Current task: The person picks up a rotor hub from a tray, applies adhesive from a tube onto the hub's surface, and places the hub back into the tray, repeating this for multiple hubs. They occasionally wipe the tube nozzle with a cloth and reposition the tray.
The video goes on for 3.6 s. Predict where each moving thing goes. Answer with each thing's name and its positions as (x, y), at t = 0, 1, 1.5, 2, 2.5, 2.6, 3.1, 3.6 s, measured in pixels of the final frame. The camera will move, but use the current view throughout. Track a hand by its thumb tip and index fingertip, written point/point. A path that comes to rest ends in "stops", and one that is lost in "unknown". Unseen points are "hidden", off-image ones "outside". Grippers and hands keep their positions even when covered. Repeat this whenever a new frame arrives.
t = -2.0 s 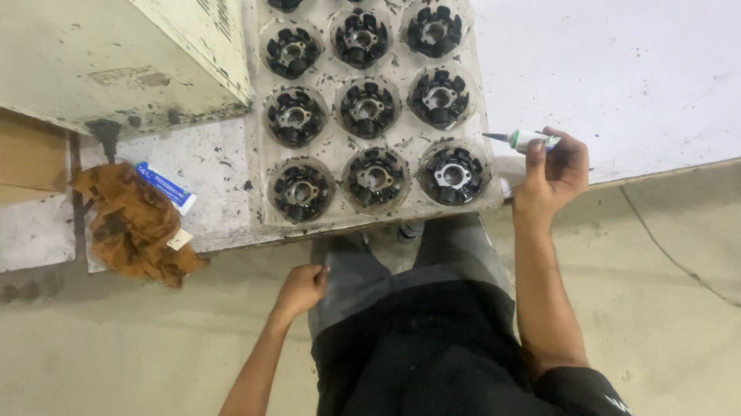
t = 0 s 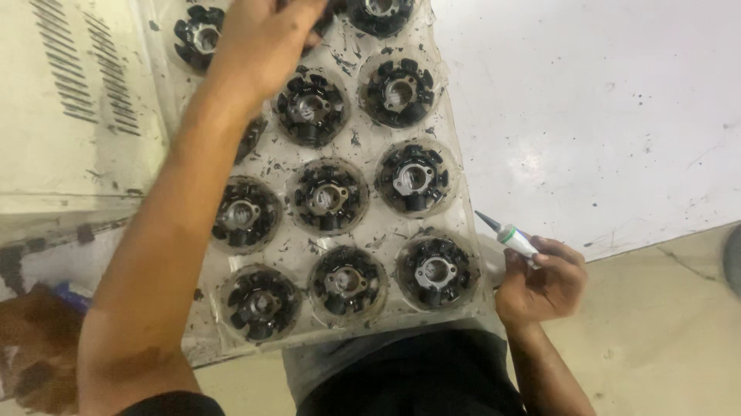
white adhesive tube with nozzle: (515, 240) (450, 384) (448, 413) outside outside outside outside (449, 406)
black rotor hub: hidden outside outside outside outside outside (353, 399) (355, 386)
right hand: (516, 250)/(544, 257) (458, 387)/(484, 400) outside outside outside outside outside outside

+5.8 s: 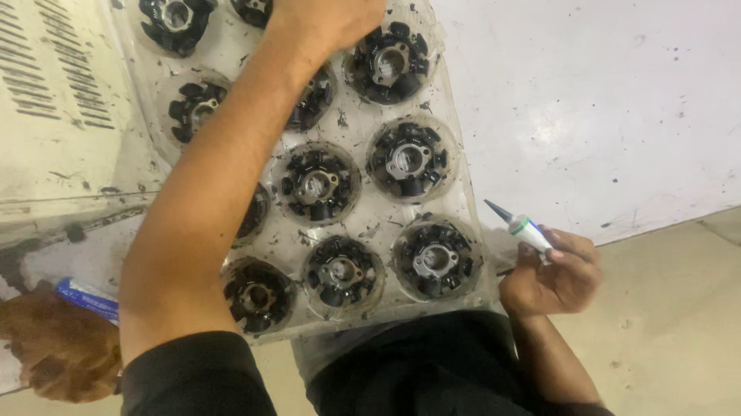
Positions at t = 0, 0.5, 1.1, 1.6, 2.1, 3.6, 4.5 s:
white adhesive tube with nozzle: (529, 233) (552, 216) (470, 319) outside outside outside outside
black rotor hub: hidden (394, 79) (293, 373) outside outside (356, 403) (370, 381)
right hand: (530, 240)/(555, 250) (553, 226)/(582, 235) (477, 327)/(503, 334) outside outside outside outside

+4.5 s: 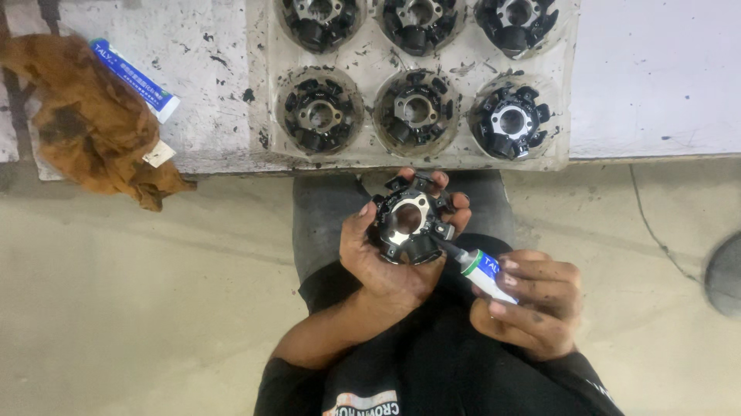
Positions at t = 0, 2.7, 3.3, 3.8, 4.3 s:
white adhesive tube with nozzle: (483, 272) (579, 125) (631, 142) (504, 226) (480, 237)
black rotor hub: hidden hidden (448, 207) (385, 199) (396, 215)
right hand: (473, 284)/(498, 305) (580, 136)/(605, 143) (637, 156)/(654, 155) (507, 245)/(541, 228) (481, 247)/(513, 247)

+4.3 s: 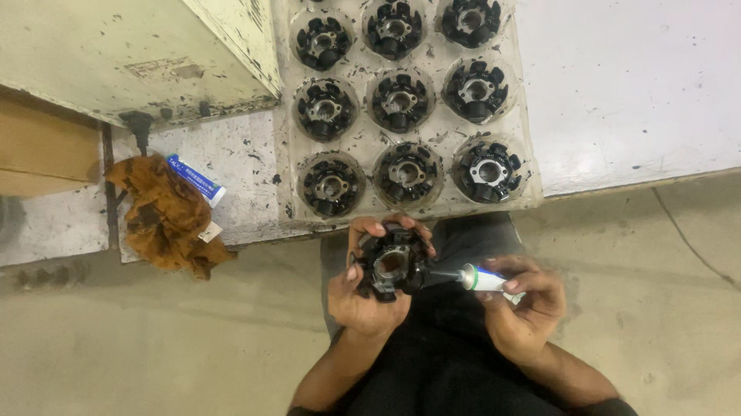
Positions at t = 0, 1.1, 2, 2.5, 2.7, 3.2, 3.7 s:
white adhesive tube with nozzle: (483, 280) (494, 309) (491, 308) (498, 305) (501, 307) (491, 300) (489, 300)
black rotor hub: (393, 265) (421, 259) (415, 257) stops
left hand: (356, 276)/(383, 235) (416, 288)/(424, 239) (411, 278)/(421, 237) (369, 265)/(392, 227) (368, 260)/(396, 223) (374, 252)/(405, 221) (372, 249)/(406, 223)
right hand: (486, 290)/(514, 286) (498, 320)/(523, 316) (491, 327)/(511, 327) (492, 318)/(519, 319) (489, 310)/(522, 321) (486, 326)/(506, 324) (488, 321)/(504, 321)

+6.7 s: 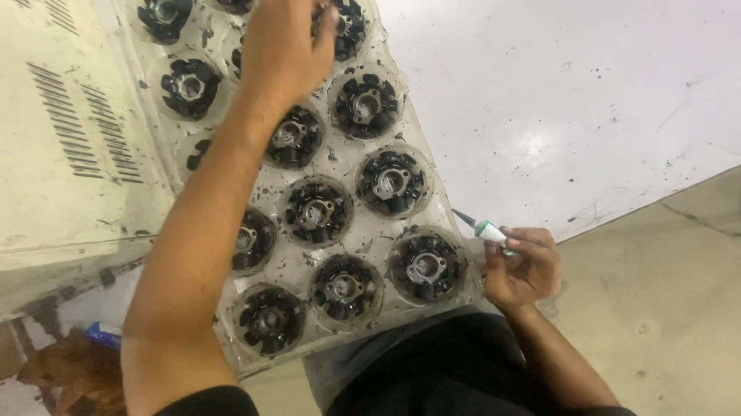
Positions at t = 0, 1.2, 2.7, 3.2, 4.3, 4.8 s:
white adhesive tube with nozzle: (491, 233) outside (211, 353) (212, 355) outside (137, 377)
clear plastic tray of hubs: (289, 136) (289, 136) (287, 134) (310, 127) hidden hidden
right hand: (494, 241)/(514, 241) outside (408, 100)/(413, 115) (441, 86)/(442, 102) unknown

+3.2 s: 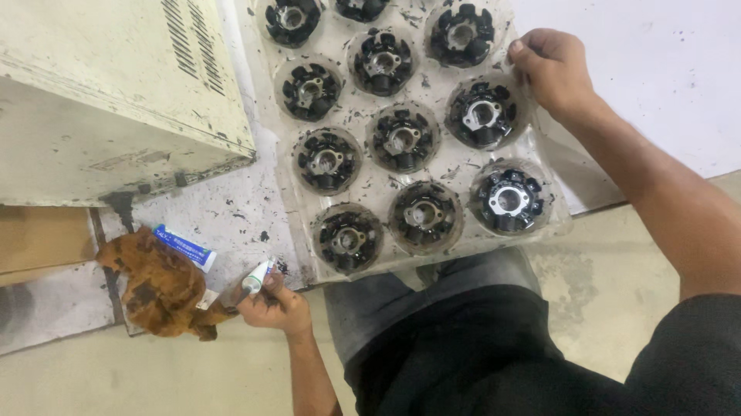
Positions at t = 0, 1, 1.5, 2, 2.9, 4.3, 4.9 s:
white adhesive tube with nozzle: (257, 277) (167, 349) (189, 287) (182, 293) stops
clear plastic tray of hubs: (382, 65) hidden hidden (397, 68) (386, 40) (398, 82) (511, 28)
left hand: (264, 275)/(253, 278) (168, 356)/(177, 357) (189, 296)/(190, 306) (261, 291)/(243, 288) (347, 213)/(337, 197) (415, 244)/(378, 239) (367, 195)/(331, 176)

